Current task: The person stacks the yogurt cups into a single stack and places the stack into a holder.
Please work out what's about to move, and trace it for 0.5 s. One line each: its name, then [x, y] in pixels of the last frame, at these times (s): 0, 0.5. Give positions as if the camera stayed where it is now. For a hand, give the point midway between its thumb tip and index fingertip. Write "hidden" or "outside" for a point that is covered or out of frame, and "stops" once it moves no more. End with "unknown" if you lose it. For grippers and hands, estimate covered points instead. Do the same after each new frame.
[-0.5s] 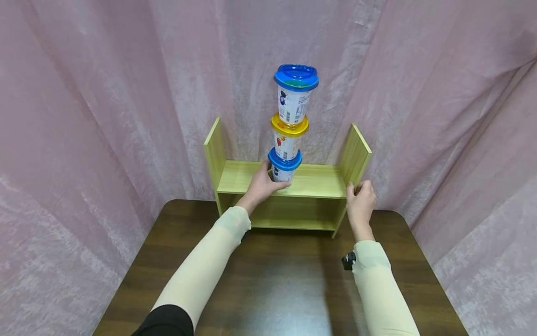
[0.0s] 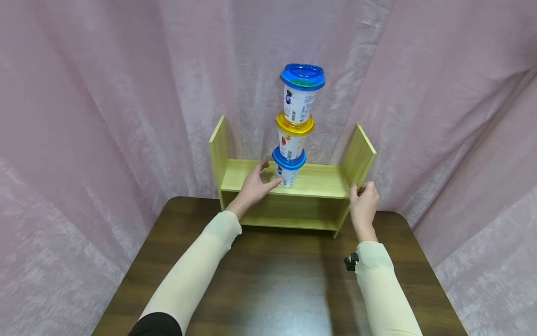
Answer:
left hand: [272, 169] [256, 173]

